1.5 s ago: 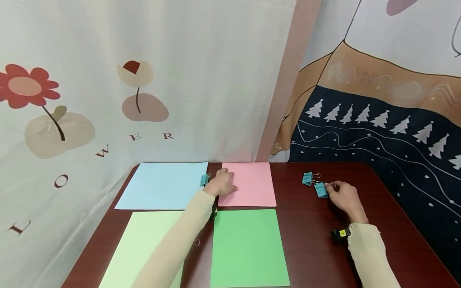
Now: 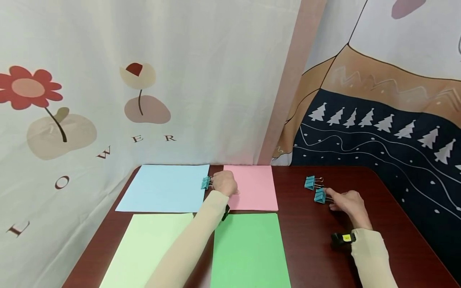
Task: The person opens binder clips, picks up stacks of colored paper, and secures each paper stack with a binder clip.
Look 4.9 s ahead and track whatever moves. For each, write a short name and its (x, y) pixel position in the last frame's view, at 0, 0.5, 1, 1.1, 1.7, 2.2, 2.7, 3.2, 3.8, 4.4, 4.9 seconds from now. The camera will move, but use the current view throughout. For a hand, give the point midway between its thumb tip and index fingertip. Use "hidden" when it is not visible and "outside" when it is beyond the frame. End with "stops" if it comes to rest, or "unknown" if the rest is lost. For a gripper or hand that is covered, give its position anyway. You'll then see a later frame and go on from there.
pink paper stack: (250, 188) (250, 188) (251, 189) (251, 188) (252, 188) (252, 186) (250, 184) (248, 179) (250, 180) (249, 184) (249, 187)
teal binder clip: (321, 196) (320, 197) (323, 197) (324, 197) (326, 198) (327, 194) (326, 186) (320, 184) (314, 182) (303, 181) (295, 183)
left hand: (227, 187) (226, 187) (228, 187) (228, 187) (229, 187) (229, 181) (229, 179) (225, 176) (224, 176) (222, 182) (223, 184)
right hand: (325, 196) (322, 195) (322, 197) (322, 197) (322, 197) (326, 197) (333, 190) (330, 190) (323, 187) (312, 186) (304, 188)

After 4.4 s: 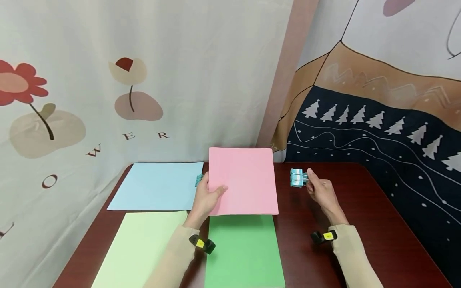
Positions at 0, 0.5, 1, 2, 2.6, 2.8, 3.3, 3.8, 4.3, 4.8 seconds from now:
teal binder clip: (297, 178) (289, 179) (283, 181) (278, 184) (272, 182) (269, 182) (265, 178) stops
left hand: (216, 179) (217, 181) (220, 183) (221, 185) (218, 184) (217, 183) (215, 182) stops
right hand: (305, 183) (298, 184) (291, 186) (282, 189) (274, 186) (271, 184) (265, 179) (265, 180) (266, 183) (269, 177)

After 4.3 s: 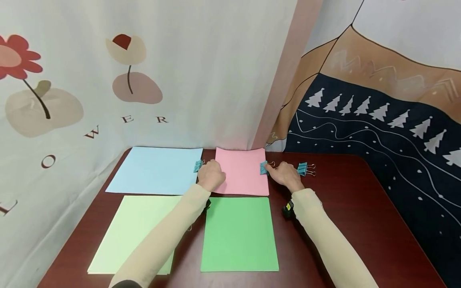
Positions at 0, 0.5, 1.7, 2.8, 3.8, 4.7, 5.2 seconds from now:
left hand: (213, 174) (212, 172) (218, 208) (213, 214) (214, 214) (211, 209) (215, 206)
right hand: (265, 172) (268, 166) (301, 160) (308, 172) (303, 171) (302, 171) (306, 170)

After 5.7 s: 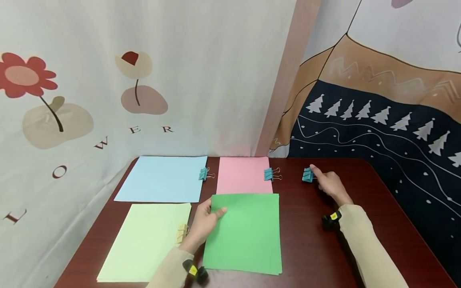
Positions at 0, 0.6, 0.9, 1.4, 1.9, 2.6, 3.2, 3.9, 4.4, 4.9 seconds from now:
green paper stack: (243, 232) (239, 212) (239, 203) (242, 198) (242, 201) (242, 200) (244, 200) (239, 208) (239, 227) (242, 238)
teal binder clip: (308, 174) (305, 176) (302, 177) (296, 183) (290, 188) (281, 193) (278, 195) (273, 203) (271, 220) (273, 230)
left hand: (219, 205) (214, 188) (214, 182) (216, 177) (217, 177) (216, 178) (217, 178) (213, 183) (211, 199) (214, 213)
right hand: (311, 177) (311, 180) (310, 181) (307, 189) (300, 194) (291, 198) (285, 199) (277, 204) (275, 221) (275, 229)

